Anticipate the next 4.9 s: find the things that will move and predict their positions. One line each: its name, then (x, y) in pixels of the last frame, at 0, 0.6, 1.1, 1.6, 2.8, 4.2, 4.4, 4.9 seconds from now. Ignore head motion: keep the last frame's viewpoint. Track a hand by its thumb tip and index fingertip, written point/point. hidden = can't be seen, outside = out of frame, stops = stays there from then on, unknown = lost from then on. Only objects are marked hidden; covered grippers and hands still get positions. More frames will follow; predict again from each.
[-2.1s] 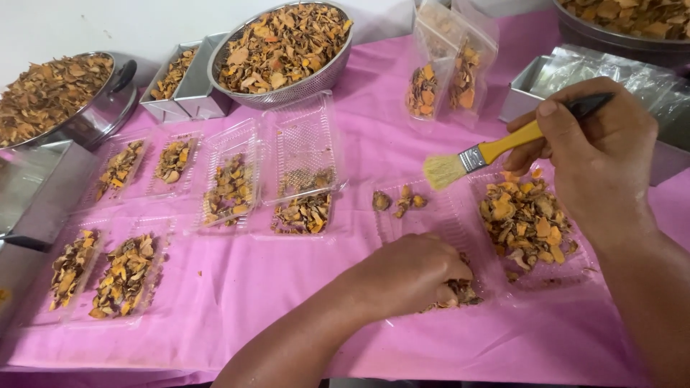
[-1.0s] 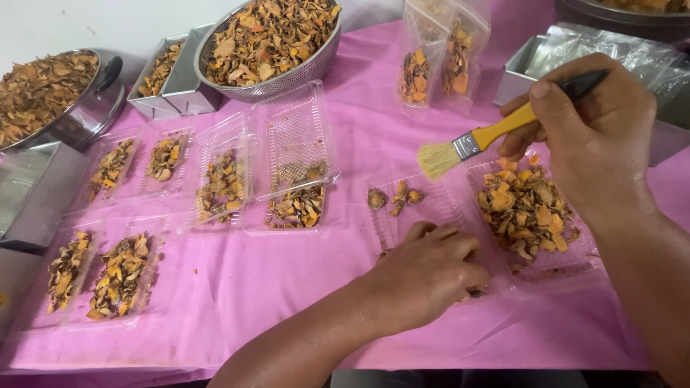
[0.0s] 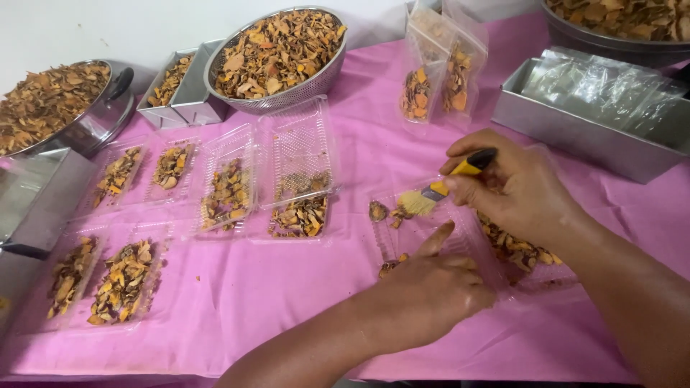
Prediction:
yellow-handled paintbrush: (453, 180) (513, 138) (494, 151) (539, 120) (504, 146) (529, 137) (489, 169) (508, 159)
brown dried turmeric piece: hidden (416, 196) (393, 168) (413, 179) hidden hidden hidden hidden
left hand: (462, 303)/(487, 306) (409, 206)/(414, 199) (390, 174)/(393, 164) (402, 189)/(410, 176) (406, 216)/(395, 244) (405, 197)/(408, 168) (392, 202)/(403, 162) (398, 197)/(395, 157)
right hand: (446, 182)/(450, 155) (538, 123)/(521, 121) (501, 148)/(486, 138) (557, 91)/(545, 114) (503, 122)/(486, 143) (538, 110)/(527, 127) (487, 153)/(469, 158) (510, 130)/(501, 148)

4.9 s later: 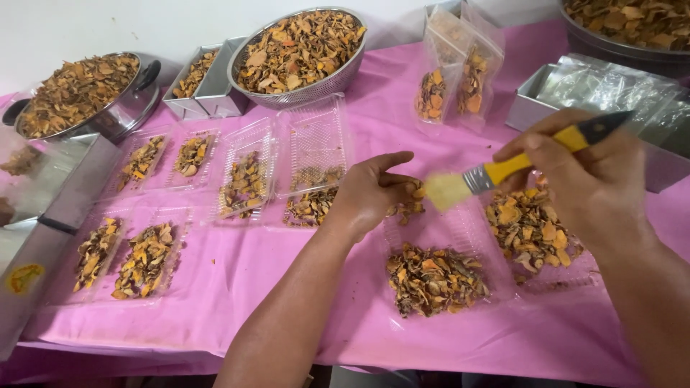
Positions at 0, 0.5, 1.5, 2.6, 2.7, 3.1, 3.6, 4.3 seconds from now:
yellow-handled paintbrush: (524, 162) (503, 167) (525, 149) (532, 148) (535, 145) (539, 142) (537, 143) (514, 216)
left hand: (413, 195)/(412, 157) (414, 190)/(410, 151) (399, 202)/(398, 202) (421, 258)/(470, 253) (414, 254)/(459, 239) (447, 271)/(480, 270) (445, 286)/(453, 283) (437, 244)/(439, 245)
right hand: (528, 133)/(518, 150) (503, 154)/(487, 159) (532, 121)/(527, 139) (535, 120)/(536, 138) (540, 116)/(542, 137) (545, 115)/(545, 132) (542, 116)/(543, 134) (517, 198)/(498, 208)

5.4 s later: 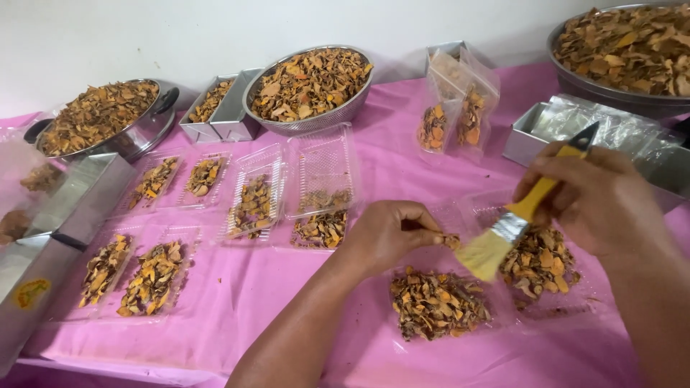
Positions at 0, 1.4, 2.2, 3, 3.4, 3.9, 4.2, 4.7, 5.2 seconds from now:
yellow-handled paintbrush: (528, 205) (521, 203) (547, 177) (534, 187) (535, 186) (471, 211) (509, 186) (511, 188) (521, 184)
orange dried turmeric slice: (452, 241) (431, 217) (430, 214) hidden hidden hidden (432, 219) stops
left hand: (441, 239)/(440, 238) (424, 224)/(421, 227) (423, 218)/(423, 226) (441, 283)/(459, 287) (426, 258)/(428, 283) (380, 221)/(411, 219) (436, 281)/(448, 280) (423, 283)/(447, 289) (430, 268)/(450, 275)
right hand: (542, 167)/(536, 170) (519, 183)/(509, 197) (544, 157)/(546, 167) (526, 166)/(526, 174) (526, 167)/(523, 174) (473, 210)/(462, 207) (502, 173)/(496, 178) (503, 174)/(499, 179) (510, 170)/(509, 174)

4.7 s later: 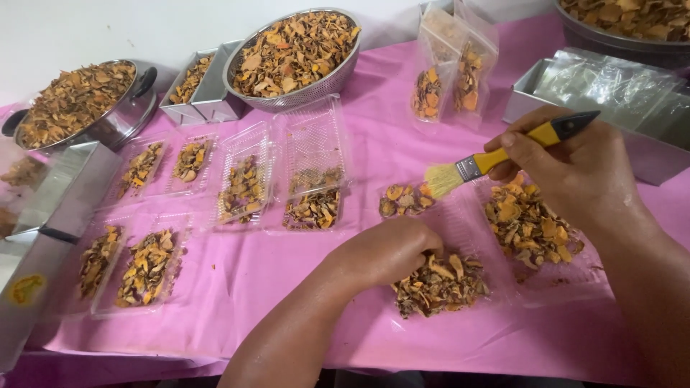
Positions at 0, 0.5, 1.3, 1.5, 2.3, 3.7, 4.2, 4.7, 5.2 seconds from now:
yellow-handled paintbrush: (510, 152) (521, 146) (524, 165) (533, 163) (523, 150) (536, 147) (528, 167) (520, 158) (534, 138)
small dried turmeric piece: hidden (430, 247) (415, 195) (411, 181) hidden hidden hidden hidden hidden
brown dried turmeric piece: hidden hidden hidden hidden hidden (441, 241) (430, 192) (424, 181) (419, 170)
left hand: (421, 257)/(445, 261) (427, 242)/(448, 248) (416, 200)/(423, 202) (410, 186)/(419, 182) (398, 186)/(404, 198) (447, 240)/(449, 242) (429, 195)/(432, 195) (425, 194)/(430, 189) (419, 178)/(425, 175)
right hand: (501, 137)/(498, 143) (509, 132)/(508, 136) (533, 152)/(515, 160) (543, 144)/(530, 153) (517, 131)/(506, 138) (527, 126)/(521, 137) (523, 148)/(513, 159) (518, 145)/(506, 149) (540, 121)/(527, 135)

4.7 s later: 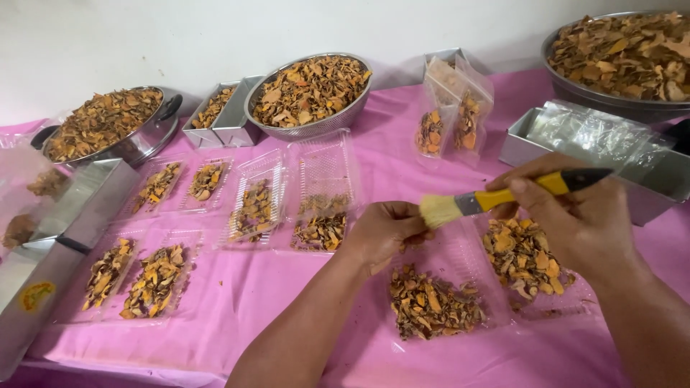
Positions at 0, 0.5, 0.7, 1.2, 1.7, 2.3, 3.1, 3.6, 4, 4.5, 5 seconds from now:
yellow-handled paintbrush: (513, 193) (526, 176) (528, 176) (533, 173) (536, 174) (533, 176) (510, 187) (518, 170) (532, 166) (527, 174) (526, 176)
left hand: (428, 222)/(433, 219) (423, 208)/(428, 205) (423, 206)/(429, 200) (400, 223)/(414, 214) (408, 252)/(445, 260) (430, 294)/(423, 312) (418, 206)/(423, 198) (423, 204)/(425, 198) (401, 222)/(408, 222) (473, 313)/(481, 300) (450, 295)/(473, 295)
right hand: (511, 182)/(502, 185) (531, 162)/(520, 173) (538, 158)/(526, 177) (541, 151)/(541, 165) (541, 151)/(543, 163) (535, 154)/(536, 168) (512, 171)/(503, 179) (534, 155)/(525, 167) (543, 147)/(544, 157) (528, 154)/(531, 163) (525, 157)/(528, 165)

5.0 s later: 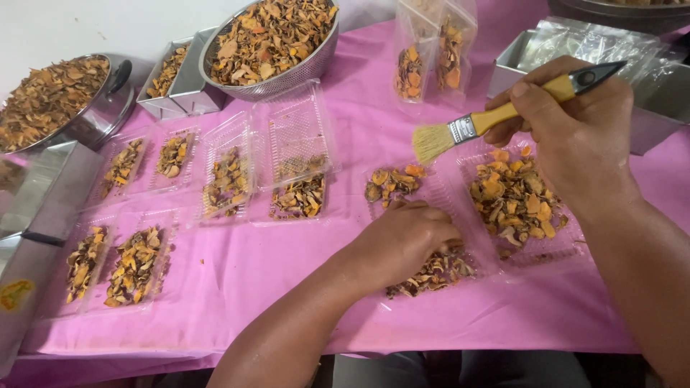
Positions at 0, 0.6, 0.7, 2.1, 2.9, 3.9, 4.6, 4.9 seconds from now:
yellow-handled paintbrush: (515, 109) (516, 107) (526, 101) (507, 115) (501, 121) (502, 121) (506, 133) (505, 121)
left hand: (438, 248)/(462, 246) (437, 244)/(441, 254) (428, 230)/(437, 233) (386, 163)/(395, 154) (423, 282)/(444, 256) (427, 255)/(410, 274) (403, 185)/(408, 175) (400, 165)/(401, 158)
right hand: (514, 86)/(517, 95) (516, 84)/(518, 92) (526, 76)/(529, 89) (503, 92)/(499, 103) (492, 102)/(487, 112) (493, 101)/(487, 111) (515, 119)/(499, 123) (508, 108)/(497, 108)

